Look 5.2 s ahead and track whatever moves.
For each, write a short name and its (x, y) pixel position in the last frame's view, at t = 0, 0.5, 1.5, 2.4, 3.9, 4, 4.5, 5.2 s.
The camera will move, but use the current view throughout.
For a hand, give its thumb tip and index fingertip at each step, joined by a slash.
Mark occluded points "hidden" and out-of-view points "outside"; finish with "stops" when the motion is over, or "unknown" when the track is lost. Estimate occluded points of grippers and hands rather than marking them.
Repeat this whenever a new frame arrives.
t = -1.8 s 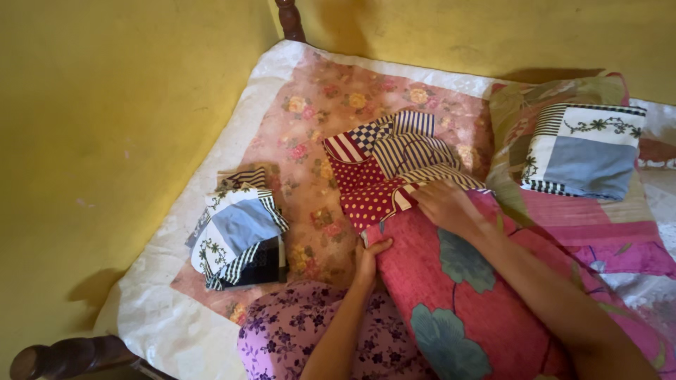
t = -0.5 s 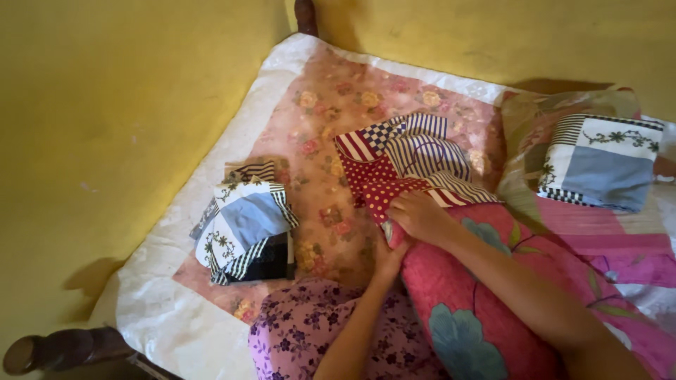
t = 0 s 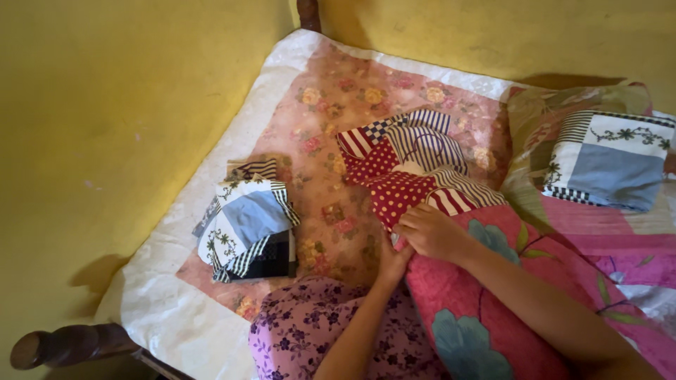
red and navy patchwork pillowcase: (408, 170) (409, 171) (407, 174) (404, 178) (400, 128) (395, 123) (387, 155) (390, 159)
pink pillow with blue and red flowers: (507, 313) (500, 313) (505, 314) (498, 311) (466, 278) (458, 273) (452, 292) (451, 297)
left hand: (413, 243)/(394, 224) (412, 243)/(395, 223) (386, 244)/(384, 234) (418, 249)/(406, 237) (341, 222)/(332, 209) (352, 215)/(354, 208) (359, 217)/(357, 218) (335, 223)/(332, 227)
right hand: (407, 242)/(398, 230) (391, 235)/(384, 228) (456, 204)/(444, 193) (487, 201)/(492, 199) (514, 166)/(507, 160) (489, 167)/(485, 165) (462, 205)/(466, 203) (457, 197)/(461, 195)

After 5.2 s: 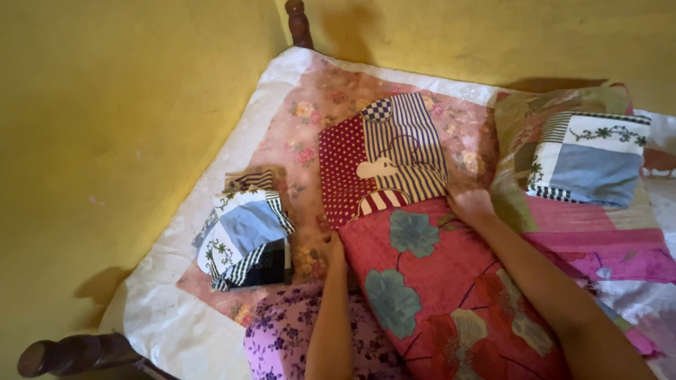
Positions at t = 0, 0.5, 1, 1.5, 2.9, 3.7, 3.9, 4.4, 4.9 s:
left hand: (331, 225)/(329, 229) (340, 222)/(333, 215) (335, 223)/(327, 219) (342, 223)/(339, 215) (345, 242)/(342, 242) (349, 242)/(339, 230) (347, 239)/(336, 227) (343, 238)/(331, 228) (342, 239)/(331, 228)
right hand: (449, 195)/(453, 193) (458, 193)/(466, 194) (439, 201)/(439, 198) (348, 239)/(369, 232) (408, 214)/(417, 205) (441, 190)/(445, 189) (459, 198)/(459, 192) (459, 203)/(451, 188) (460, 207)/(455, 185)

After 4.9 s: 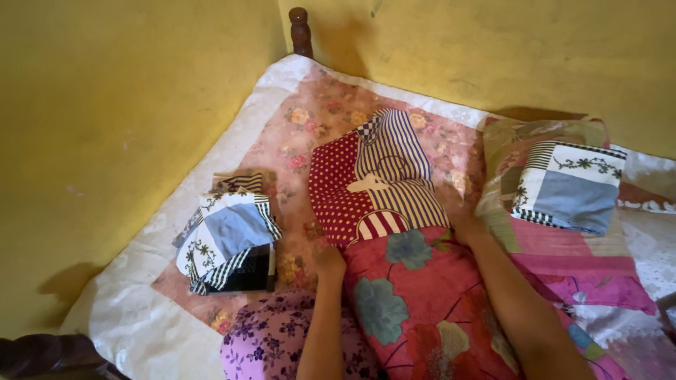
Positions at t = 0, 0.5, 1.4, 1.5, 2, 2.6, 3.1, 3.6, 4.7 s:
red and navy patchwork pillowcase: (373, 179) (376, 180) (384, 178) (381, 178) (379, 180) (378, 190) (386, 190) (381, 180) (373, 182)
pink pillow with blue and red flowers: (432, 306) (435, 304) (437, 307) (435, 308) (434, 310) (438, 314) (441, 313) (442, 303) (419, 301)
left hand: (335, 250)/(323, 239) (351, 256)/(350, 247) (350, 261)/(344, 244) (346, 256)/(328, 227) (352, 243)/(350, 242) (343, 256)/(340, 256) (359, 263)/(351, 249) (360, 229)/(352, 224) (333, 232)/(319, 232)
right hand: (452, 225)/(448, 203) (447, 225)/(441, 229) (464, 237)/(471, 227) (465, 230)/(470, 223) (452, 218)/(448, 212) (458, 242)/(452, 236) (464, 245)/(450, 228) (447, 221)/(437, 226) (434, 212)/(432, 221)

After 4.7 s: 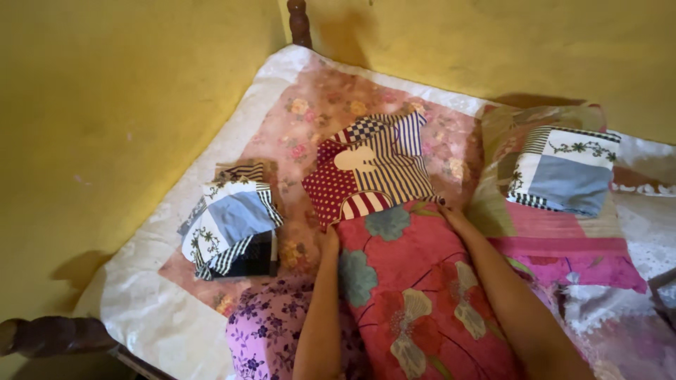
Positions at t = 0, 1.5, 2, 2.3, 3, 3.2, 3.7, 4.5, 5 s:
red and navy patchwork pillowcase: (371, 169) (384, 162) (382, 168) (383, 171) (377, 151) (364, 133) (355, 151) stops
pink pillow with blue and red flowers: (416, 284) (431, 276) (437, 274) (432, 277) (414, 273) (399, 264) stops
left hand: (331, 218)/(318, 219) (348, 238)/(347, 232) (357, 257)/(349, 250) (355, 246)/(335, 240) (347, 215)/(342, 205) (328, 204)/(324, 194) (336, 219)/(304, 208) (339, 216)/(323, 211) (337, 211)/(302, 206)
right hand: (431, 197)/(429, 207) (465, 205)/(461, 208) (478, 203)/(466, 204) (464, 208)/(469, 193) (457, 201)/(458, 187) (448, 198)/(452, 183) (424, 205)/(438, 196) (428, 188)/(430, 189) (422, 186)/(428, 179)

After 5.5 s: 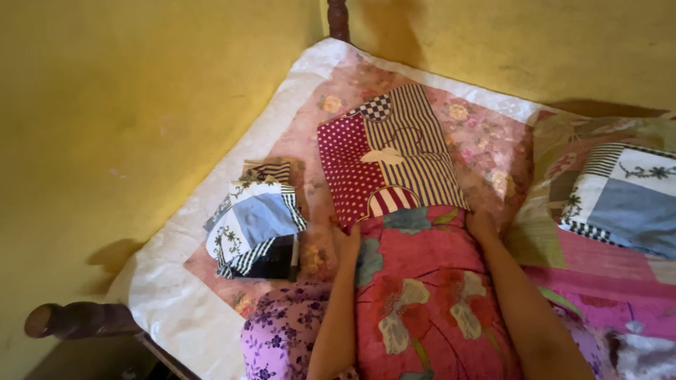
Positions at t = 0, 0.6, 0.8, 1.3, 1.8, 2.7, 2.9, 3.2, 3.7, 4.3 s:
red and navy patchwork pillowcase: (388, 157) (403, 172) (407, 174) (406, 176) (417, 180) (408, 183) (404, 183) (411, 184) (407, 182) (413, 184)
pink pillow with blue and red flowers: (423, 281) (425, 292) (425, 294) (428, 296) (431, 302) (431, 301) (434, 304) (434, 299) (434, 298) (439, 308)
left hand: (357, 221)/(333, 212) (342, 233)/(331, 216) (342, 234)/(331, 215) (352, 244)/(343, 218) (352, 235)/(350, 226) (358, 245)/(355, 240) (358, 243)/(359, 247) (355, 233)/(353, 228) (357, 243)/(349, 239) (376, 230)/(380, 217)
right hand: (466, 207)/(465, 202) (481, 236)/(475, 227) (485, 246)/(475, 229) (477, 225)/(479, 209) (477, 239)/(475, 231) (469, 233)/(467, 229) (469, 237)/(465, 226) (461, 250)/(460, 243) (427, 254)/(439, 249) (380, 248)/(408, 226)

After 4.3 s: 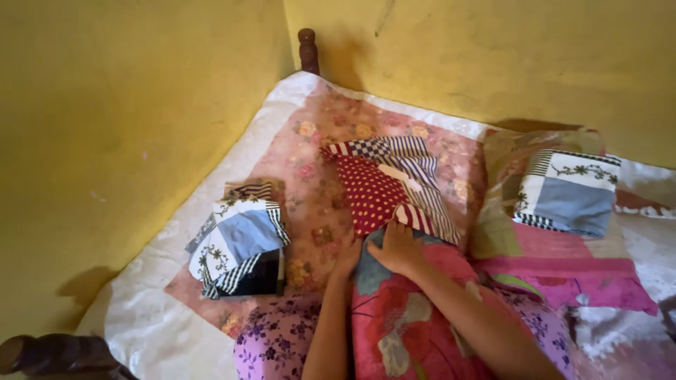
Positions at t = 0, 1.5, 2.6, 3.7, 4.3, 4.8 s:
red and navy patchwork pillowcase: (393, 187) (388, 180) (379, 183) (380, 185) (379, 180) (374, 183)
pink pillow with blue and red flowers: (427, 298) (419, 287) (426, 289) (417, 288) (419, 279) (411, 280)
left hand: (362, 232)/(364, 221) (352, 259)/(347, 250) (343, 254)/(332, 230) (363, 242)/(347, 226) (353, 239)/(342, 228) (346, 236)/(335, 229)
right hand: (370, 246)/(392, 224) (366, 233)/(378, 230) (455, 235)/(450, 238) (449, 222)/(443, 227) (452, 211)/(441, 218) (447, 209)/(443, 199)

